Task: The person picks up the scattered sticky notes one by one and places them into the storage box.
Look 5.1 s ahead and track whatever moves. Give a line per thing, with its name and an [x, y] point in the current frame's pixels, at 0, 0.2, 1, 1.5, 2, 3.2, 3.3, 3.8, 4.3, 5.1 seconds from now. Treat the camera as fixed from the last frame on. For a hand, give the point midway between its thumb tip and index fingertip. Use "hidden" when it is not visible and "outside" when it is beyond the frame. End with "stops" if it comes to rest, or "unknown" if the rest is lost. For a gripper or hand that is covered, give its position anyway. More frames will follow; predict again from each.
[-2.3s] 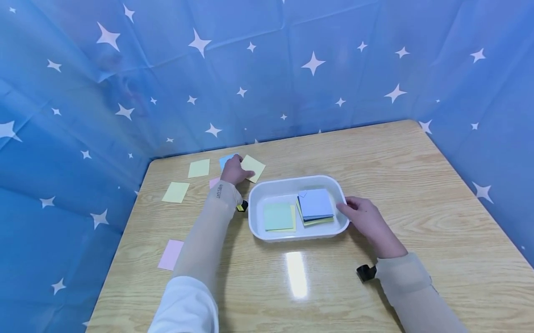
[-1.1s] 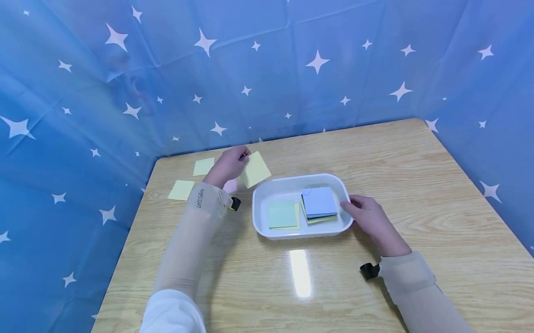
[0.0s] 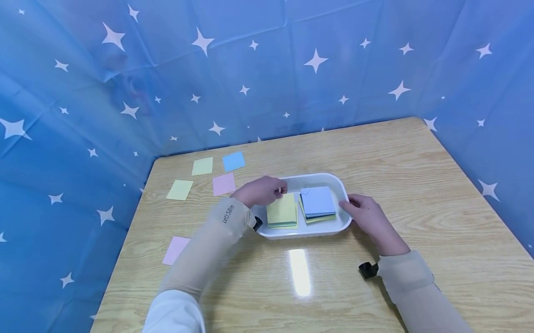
pale pink sticky note: [176, 251] [176, 251] [176, 251] [176, 251] [176, 251] [176, 251] [174, 251] [175, 252] [181, 246] [215, 218]
left hand: [289, 196] [292, 200] [291, 200] [287, 194] [265, 190] [183, 239] [183, 240] [181, 244] [185, 236] [222, 202]

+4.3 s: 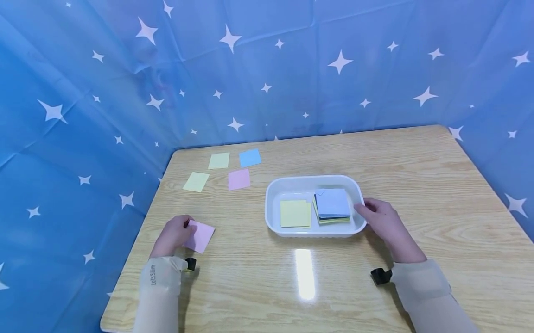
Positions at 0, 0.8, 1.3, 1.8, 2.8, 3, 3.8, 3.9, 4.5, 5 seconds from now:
pale pink sticky note: [199, 236] [233, 211] [269, 197] [292, 200] [294, 211] stops
left hand: [200, 227] [238, 197] [275, 186] [303, 189] [312, 198] [312, 197] [298, 183] [293, 181] [258, 170] [248, 172]

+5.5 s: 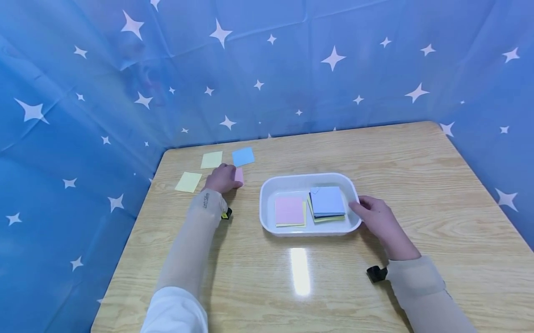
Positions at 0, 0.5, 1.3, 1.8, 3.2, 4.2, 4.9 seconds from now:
pink sticky note: [237, 177] [235, 178] [234, 184] [249, 178] [282, 197] [289, 208] [289, 210]
left hand: [245, 176] [242, 177] [240, 171] [257, 165] [294, 184] [302, 195] [294, 180]

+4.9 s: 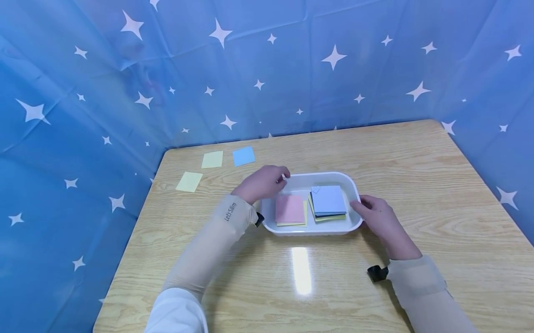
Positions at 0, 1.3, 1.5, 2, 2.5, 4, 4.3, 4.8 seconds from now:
blue sticky note: [244, 156] [244, 156] [244, 156] [247, 155] [247, 158] [251, 162] [263, 170] [277, 188]
left hand: [295, 180] [250, 156] [252, 153] [253, 154] [251, 157] [252, 153] [266, 160] [282, 176]

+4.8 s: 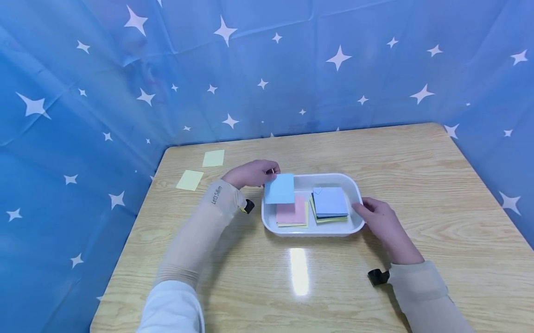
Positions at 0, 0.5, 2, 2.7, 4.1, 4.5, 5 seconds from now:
blue sticky note: [279, 189] [292, 203] [290, 210] stops
left hand: [284, 177] [295, 190] [278, 176] [235, 175] [196, 175] [193, 178] [191, 176]

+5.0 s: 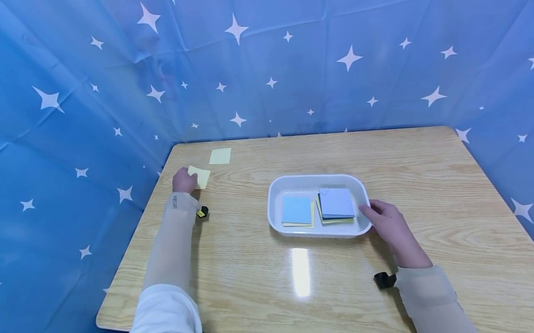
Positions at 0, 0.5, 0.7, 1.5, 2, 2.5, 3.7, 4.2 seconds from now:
yellow sticky note: [199, 177] [210, 172] [216, 169] [256, 172] [277, 182] [291, 194] [296, 207] [296, 208]
left hand: [198, 173] [208, 163] [215, 160] [260, 158] [285, 169] [305, 183] [311, 195] [306, 189]

